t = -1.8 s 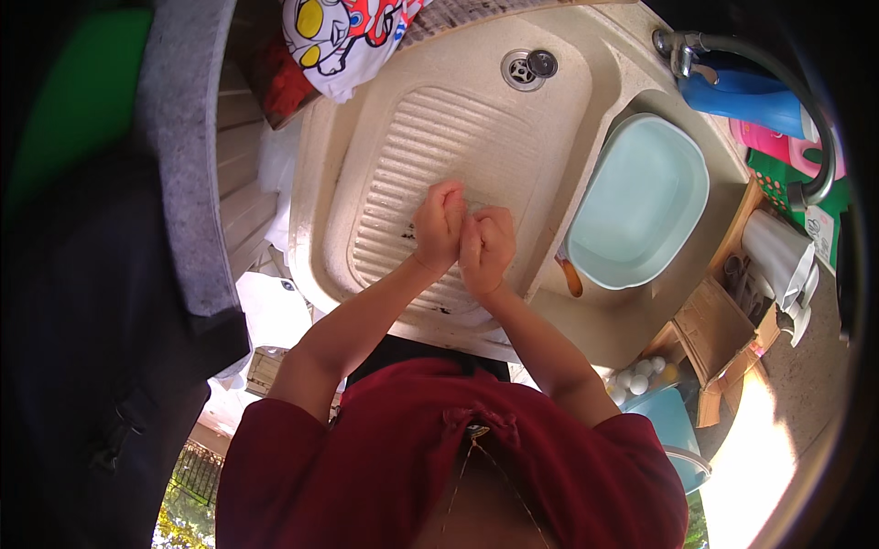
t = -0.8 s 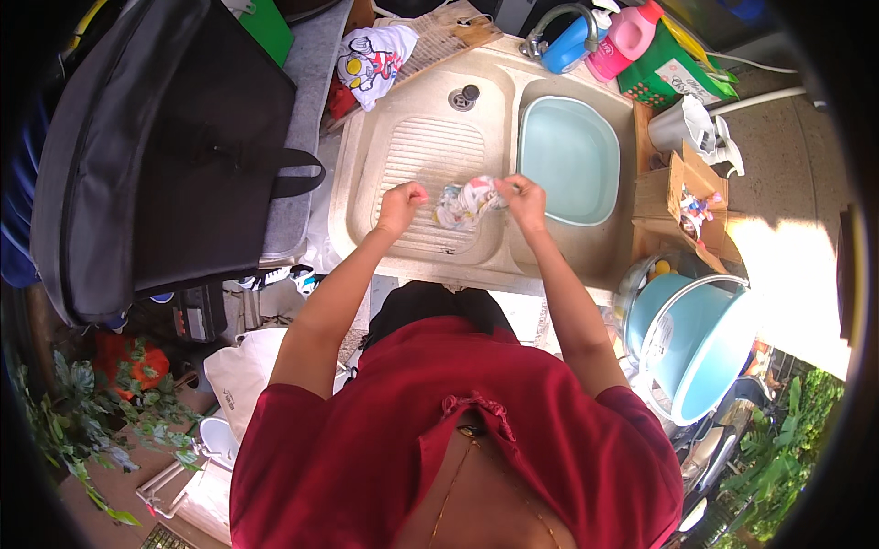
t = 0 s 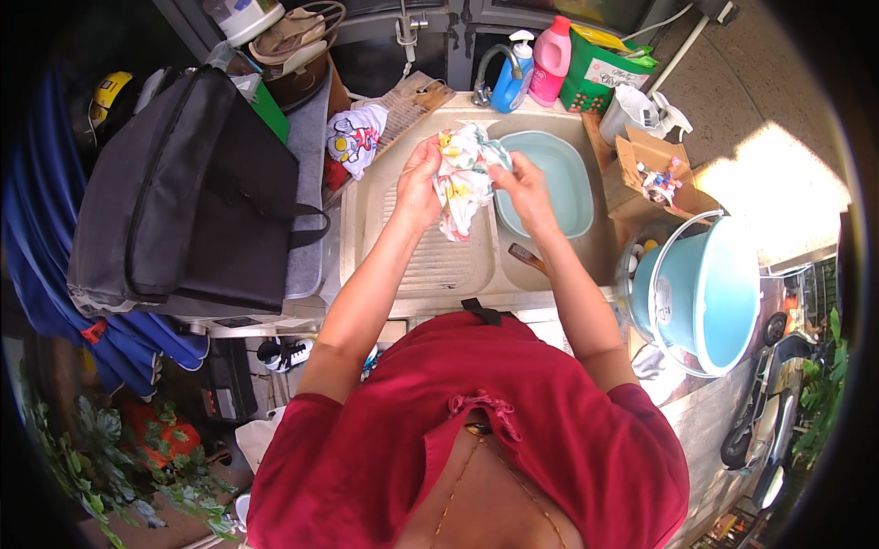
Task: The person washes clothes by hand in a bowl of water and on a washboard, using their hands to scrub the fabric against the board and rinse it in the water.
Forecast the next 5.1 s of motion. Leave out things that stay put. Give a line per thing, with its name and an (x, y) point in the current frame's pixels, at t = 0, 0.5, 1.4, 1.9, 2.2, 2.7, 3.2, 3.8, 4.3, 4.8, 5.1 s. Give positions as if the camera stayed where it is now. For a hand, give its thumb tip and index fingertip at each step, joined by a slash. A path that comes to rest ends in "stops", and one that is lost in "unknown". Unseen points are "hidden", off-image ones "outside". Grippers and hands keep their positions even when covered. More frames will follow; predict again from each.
white garment with colorful print: (466, 174) (477, 160) (536, 184) (532, 194) (539, 203) (542, 155) (535, 207) (541, 196) (527, 195) (540, 207) (550, 179)
left hand: (431, 143)/(446, 137) (398, 133)/(407, 133) (515, 219)/(520, 199) (519, 234)/(519, 231) (540, 186)/(536, 185) (519, 137)/(512, 135) (518, 235)/(516, 235) (524, 197)/(513, 190) (519, 202)/(512, 203) (541, 228)/(522, 219) (532, 218)/(520, 214)
right hand: (491, 171)/(495, 170) (543, 98)/(541, 98) (554, 177)/(564, 164) (537, 214)/(539, 204) (535, 228)/(538, 232) (577, 151)/(575, 147) (534, 235)/(535, 234) (571, 196)/(570, 199) (552, 201)/(563, 199) (561, 187)/(566, 189) (573, 144)/(576, 143)

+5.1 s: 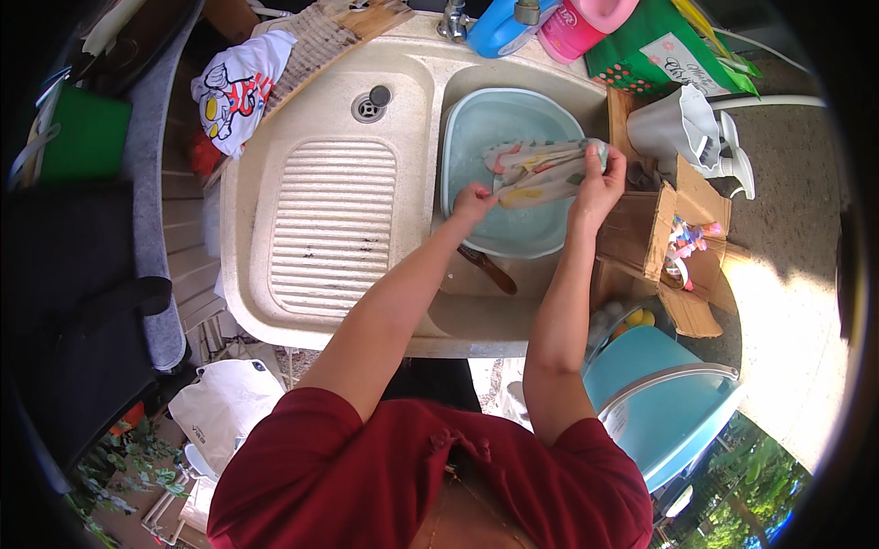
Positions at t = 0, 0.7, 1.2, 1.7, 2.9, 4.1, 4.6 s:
white garment with colorful print: (540, 170) (568, 164) (492, 176) (597, 121) (363, 171) (358, 217) (359, 213)
left hand: (500, 205)/(487, 191) (494, 155)/(492, 164) (518, 208)/(512, 202) (588, 131)/(594, 121) (343, 156)/(336, 140) (344, 194)/(357, 193) (347, 178)/(347, 182)
right hand: (592, 145)/(597, 145) (635, 154)/(643, 151) (530, 206)/(540, 199) (559, 163)/(546, 166) (377, 145)/(387, 127) (363, 218)/(371, 211) (362, 194)/(367, 181)

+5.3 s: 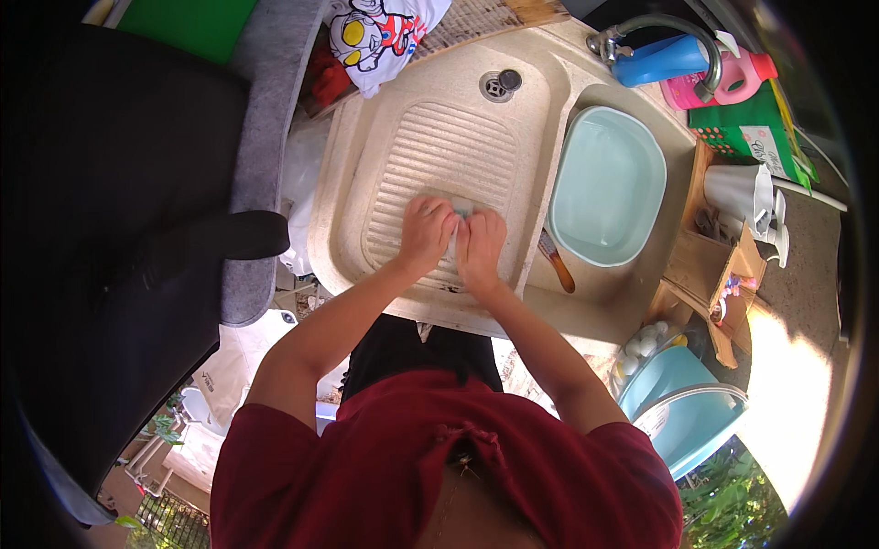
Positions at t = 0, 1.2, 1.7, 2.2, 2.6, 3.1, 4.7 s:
white garment with colorful print: (460, 214) (466, 164) (466, 165) (465, 211) (471, 207) (467, 203) (585, 186)
left hand: (456, 203)/(454, 202) (464, 120)/(453, 113) (462, 119)/(455, 109) (452, 206)/(450, 200) (462, 173)/(461, 169) (451, 168)/(441, 147) (574, 223)/(570, 217)
right hand: (465, 213)/(470, 208) (475, 122)/(480, 122) (473, 119)/(478, 112) (457, 227)/(462, 234) (469, 179)/(474, 191) (476, 196)/(487, 192) (599, 197)/(609, 192)

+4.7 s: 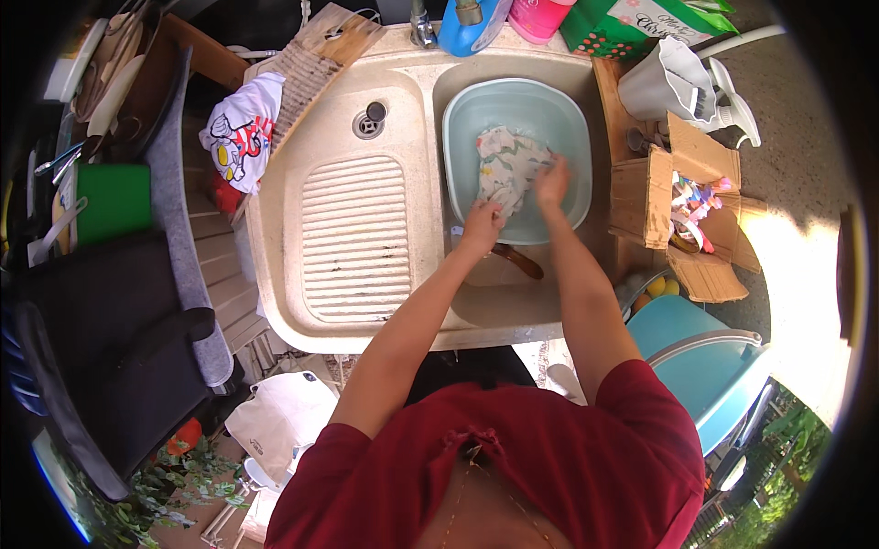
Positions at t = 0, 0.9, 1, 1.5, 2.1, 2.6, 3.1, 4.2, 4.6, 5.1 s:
white garment with colorful print: (510, 167) (516, 167) (505, 171) (501, 165) (510, 159) (510, 168) (508, 171) (515, 160) (499, 164) (530, 123)
left hand: (504, 211)/(500, 206) (512, 211)/(510, 205) (513, 204)/(511, 199) (495, 240)/(492, 232) (502, 229)/(516, 220) (496, 207)/(491, 194) (509, 197)/(500, 187) (479, 134)/(488, 133) (470, 159)/(475, 153) (472, 121)/(479, 119)
right hand: (536, 170)/(546, 160) (507, 166)/(506, 170) (516, 151)/(514, 156) (500, 185)/(510, 185) (553, 168)/(555, 168) (530, 168)/(538, 160) (539, 182)/(542, 179) (551, 171)/(544, 176) (512, 166)/(507, 178) (599, 115)/(594, 113)

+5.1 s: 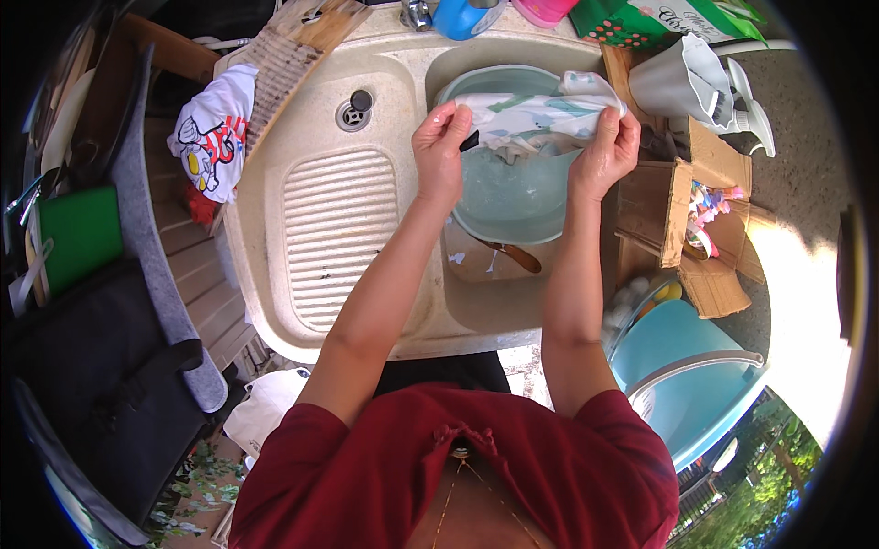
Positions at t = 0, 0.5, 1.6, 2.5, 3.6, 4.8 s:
white garment with colorful print: (533, 118) (495, 153) (508, 159) (516, 163) (554, 143) (360, 221)
left hand: (468, 116)/(476, 113) (485, 183)/(485, 166) (479, 154)/(480, 154) (484, 165)/(488, 156) (551, 151)/(538, 144) (338, 213)/(335, 205)
right hand: (609, 112)/(603, 109) (508, 174)/(516, 162) (542, 170)/(542, 158) (570, 153)/(569, 154) (527, 124)/(513, 112) (365, 217)/(374, 200)

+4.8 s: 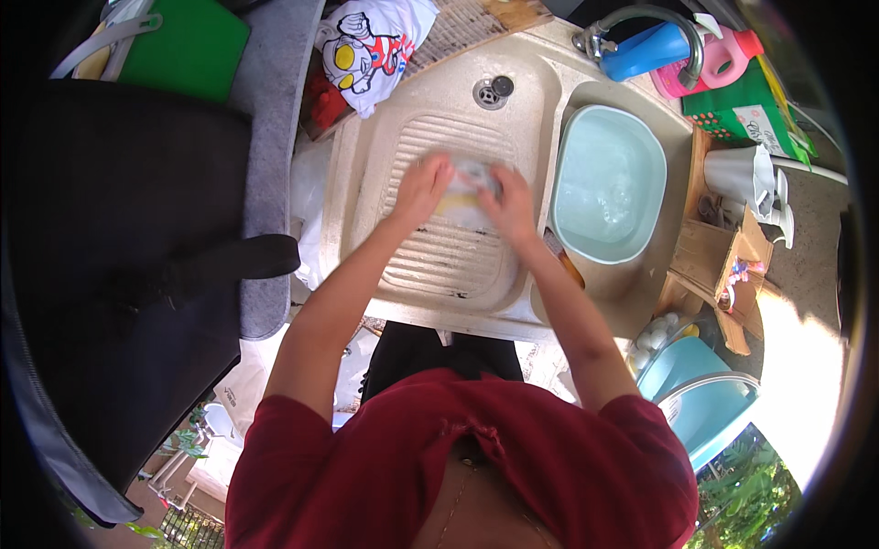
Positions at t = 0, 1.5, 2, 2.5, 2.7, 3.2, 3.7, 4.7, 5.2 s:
white garment with colorful print: (467, 189) (473, 170) (469, 165) (466, 163) (465, 210) (474, 190) (477, 172) (478, 201) (478, 227)
left hand: (448, 174)/(444, 166) (462, 118)/(451, 112) (468, 122)/(457, 114) (463, 121)/(448, 110) (459, 185)/(454, 178) (460, 163)/(456, 155) (464, 141)/(451, 121) (470, 162)/(470, 160) (461, 223)/(462, 210)
right hand: (476, 187)/(486, 176) (478, 123)/(486, 114) (484, 124)/(495, 117) (471, 124)/(483, 120) (477, 189)/(486, 177) (484, 171)/(494, 164) (485, 144)/(503, 132) (474, 159)/(478, 177) (497, 232)/(504, 216)

